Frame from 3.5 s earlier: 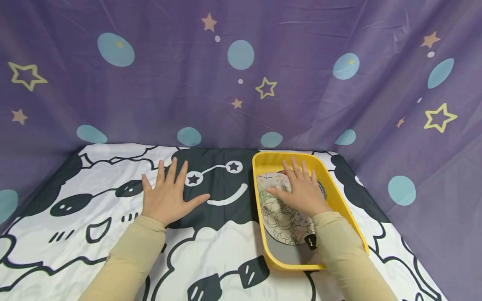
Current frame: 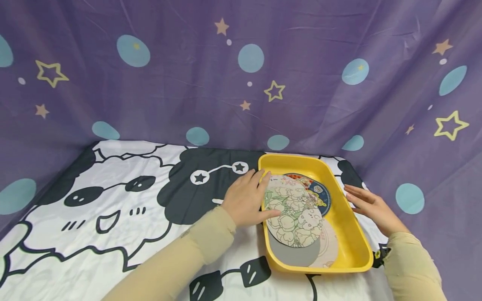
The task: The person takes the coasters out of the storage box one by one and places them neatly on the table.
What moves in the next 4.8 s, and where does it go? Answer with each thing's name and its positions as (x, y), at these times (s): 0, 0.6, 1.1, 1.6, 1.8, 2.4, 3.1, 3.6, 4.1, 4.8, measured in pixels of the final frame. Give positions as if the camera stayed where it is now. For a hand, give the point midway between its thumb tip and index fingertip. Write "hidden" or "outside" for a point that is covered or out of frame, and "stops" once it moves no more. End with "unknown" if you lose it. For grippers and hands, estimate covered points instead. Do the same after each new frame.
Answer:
left hand: (269, 192) (280, 191) (282, 193) (284, 191) (284, 191) (278, 202) (282, 194) (284, 191) stops

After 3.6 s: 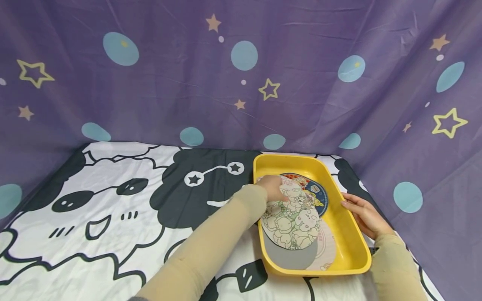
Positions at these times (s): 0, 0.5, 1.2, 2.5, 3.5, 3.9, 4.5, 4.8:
green floral bunny coaster: (290, 219) (290, 219) (290, 220) (293, 221) (286, 194) (270, 185) (253, 180) (244, 177)
left hand: (280, 192) (277, 188) (280, 190) (285, 203) (262, 178) (244, 174) (227, 174) (219, 172)

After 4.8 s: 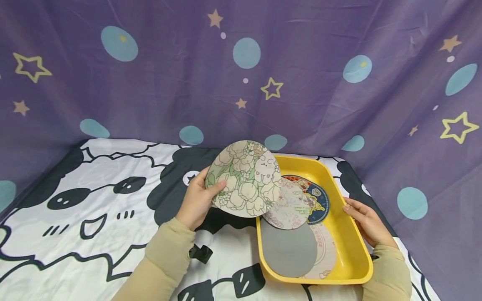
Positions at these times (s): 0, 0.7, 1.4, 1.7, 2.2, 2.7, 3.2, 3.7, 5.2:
green floral bunny coaster: (244, 179) (224, 166) (218, 166) (218, 168) (210, 165) (214, 173) (221, 179) (222, 183) (220, 194)
left hand: (218, 173) (198, 163) (194, 165) (194, 167) (187, 166) (193, 172) (202, 176) (204, 179) (190, 180)

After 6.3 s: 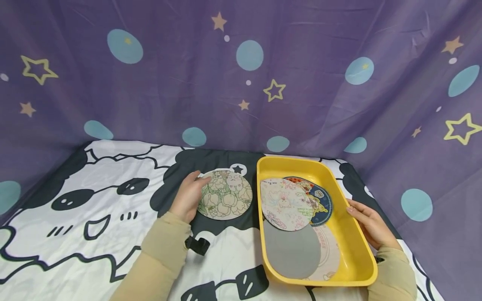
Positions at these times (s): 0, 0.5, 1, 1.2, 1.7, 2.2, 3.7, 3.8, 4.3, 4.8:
left hand: (197, 174) (221, 166) (239, 159) (246, 157) (261, 158) (275, 164) (279, 184) stops

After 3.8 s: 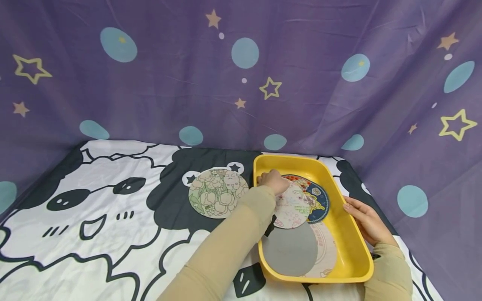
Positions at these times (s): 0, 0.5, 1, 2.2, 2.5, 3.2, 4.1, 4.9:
left hand: (276, 182) (276, 185) (274, 185) (274, 191) (274, 186) (274, 184) (281, 187) (288, 184)

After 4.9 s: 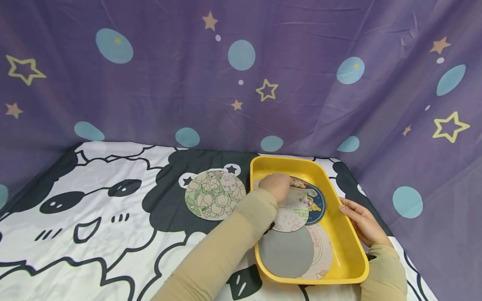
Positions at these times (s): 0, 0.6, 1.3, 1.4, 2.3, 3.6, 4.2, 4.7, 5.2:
pale pink doodle coaster: (288, 208) (290, 204) (292, 199) (292, 199) (280, 191) (240, 176) (223, 171) (208, 169) (194, 169)
left hand: (285, 185) (286, 181) (283, 179) (283, 178) (259, 173) (215, 166) (198, 165) (183, 163) (167, 165)

